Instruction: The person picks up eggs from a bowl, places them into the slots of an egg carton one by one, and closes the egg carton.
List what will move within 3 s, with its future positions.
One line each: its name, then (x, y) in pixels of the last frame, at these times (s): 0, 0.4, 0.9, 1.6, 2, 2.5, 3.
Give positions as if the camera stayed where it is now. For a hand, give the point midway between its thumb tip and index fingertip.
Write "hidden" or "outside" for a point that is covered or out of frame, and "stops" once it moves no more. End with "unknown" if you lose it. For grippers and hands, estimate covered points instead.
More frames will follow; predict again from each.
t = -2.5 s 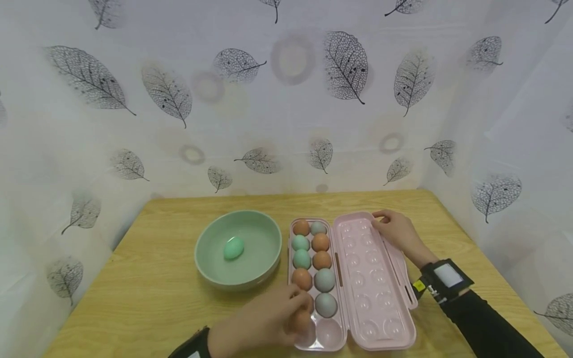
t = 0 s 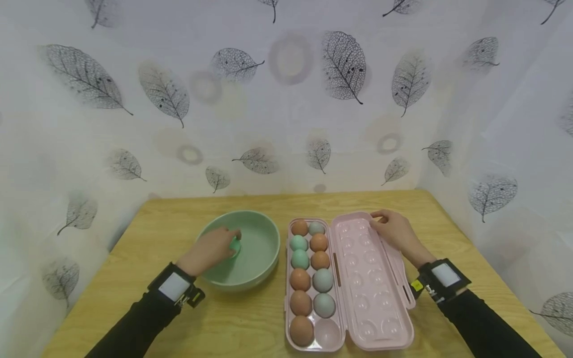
mint green egg: (234, 247) (233, 249) (235, 249) (261, 251) (303, 294) (323, 321) (330, 335)
left hand: (236, 248) (236, 251) (237, 250) (268, 253) (306, 299) (326, 330) (337, 345)

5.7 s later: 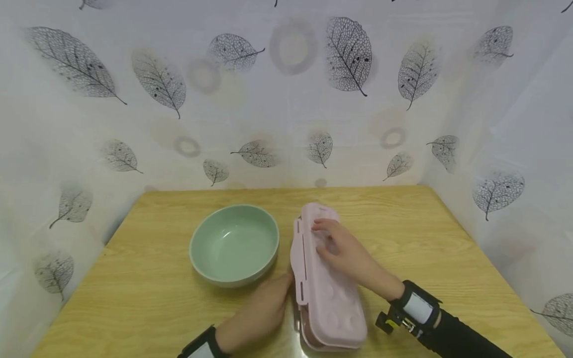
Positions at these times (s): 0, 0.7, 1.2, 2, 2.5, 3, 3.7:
right hand: (315, 239) (307, 249) stops

